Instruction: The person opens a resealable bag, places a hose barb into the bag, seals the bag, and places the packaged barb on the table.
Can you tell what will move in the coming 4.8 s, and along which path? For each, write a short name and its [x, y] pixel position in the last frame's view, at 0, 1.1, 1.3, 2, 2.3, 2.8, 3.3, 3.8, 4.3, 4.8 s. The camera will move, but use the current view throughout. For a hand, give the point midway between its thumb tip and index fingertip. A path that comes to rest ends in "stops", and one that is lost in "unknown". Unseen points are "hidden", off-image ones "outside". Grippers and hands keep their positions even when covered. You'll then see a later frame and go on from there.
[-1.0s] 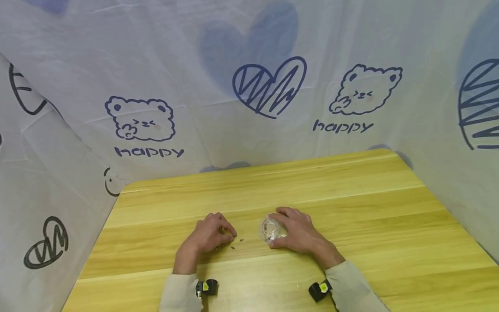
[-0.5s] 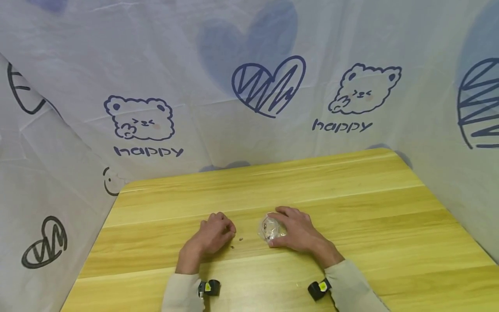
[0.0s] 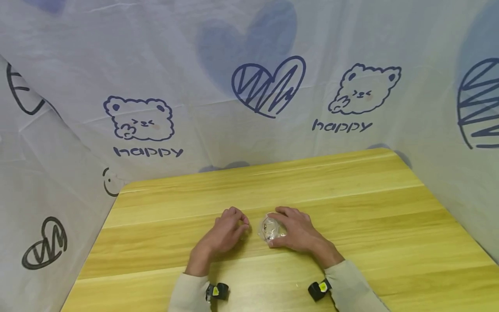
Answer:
left hand: [247, 223] [253, 218] [241, 221] [220, 240] [219, 238] [219, 236] [227, 228] [249, 218] [262, 221] [261, 221]

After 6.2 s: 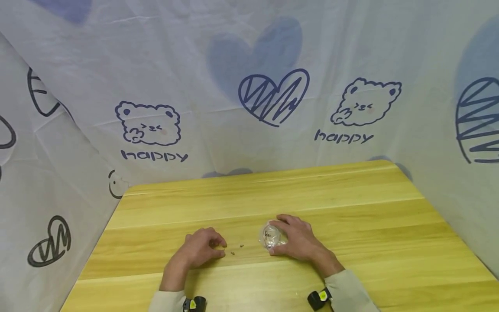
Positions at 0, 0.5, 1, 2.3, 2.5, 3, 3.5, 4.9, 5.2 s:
left hand: [226, 245] [223, 245] [238, 235] [253, 226] [242, 226] [233, 241] [233, 248] stops

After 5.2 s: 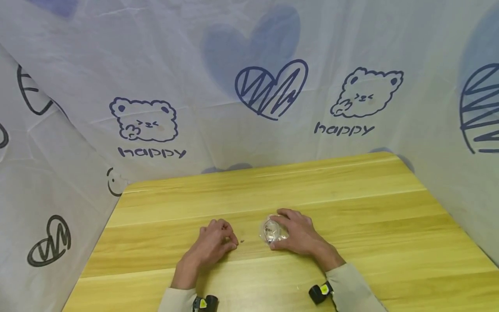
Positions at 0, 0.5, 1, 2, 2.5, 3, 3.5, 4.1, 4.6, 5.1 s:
left hand: [236, 242] [242, 232] [257, 228] [251, 224] [242, 232] [242, 236] [242, 235] [252, 226] [265, 225] [263, 223]

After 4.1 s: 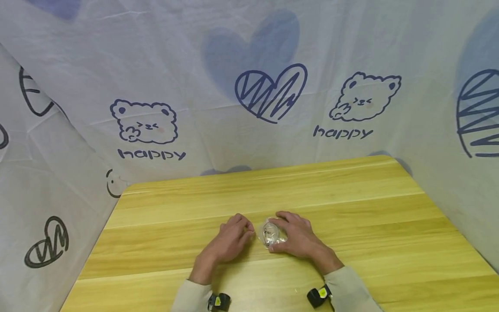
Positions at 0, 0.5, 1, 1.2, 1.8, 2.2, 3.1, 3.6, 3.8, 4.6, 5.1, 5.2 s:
left hand: [251, 229] [264, 227] [262, 225] [260, 226] [257, 228] [255, 233] [259, 238] [256, 232] [253, 230] [248, 221] [252, 216] [252, 216]
right hand: [267, 229] [267, 229] [267, 228] [267, 229] [268, 227] [269, 225] [268, 224] [269, 223] [269, 224] [271, 236] [274, 255] [274, 259]

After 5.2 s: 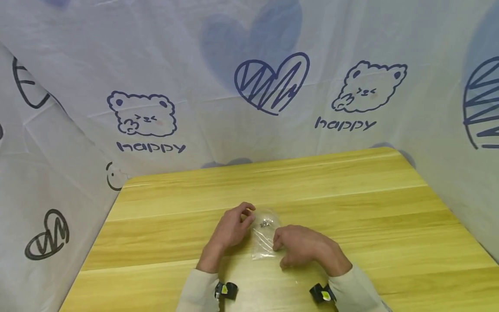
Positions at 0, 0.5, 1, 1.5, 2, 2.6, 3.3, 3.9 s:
clear resealable plastic bag: [265, 234] [264, 236] [268, 234] [268, 233] [268, 225] [267, 215] [271, 209] [280, 211]
right hand: [275, 252] [272, 245] [277, 214] [274, 216] [275, 206] [275, 201] [281, 199] [294, 194]

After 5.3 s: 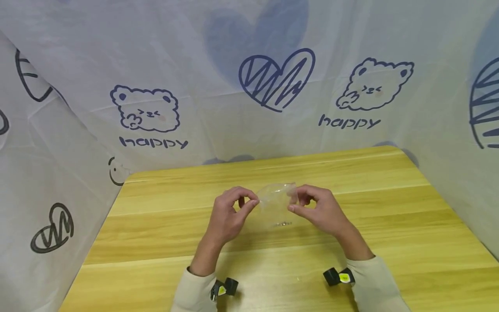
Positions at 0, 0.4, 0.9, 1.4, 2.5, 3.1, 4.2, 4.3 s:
clear resealable plastic bag: [278, 206] [273, 210] [276, 212] [275, 214] [270, 208] [273, 209] [270, 218] [270, 219]

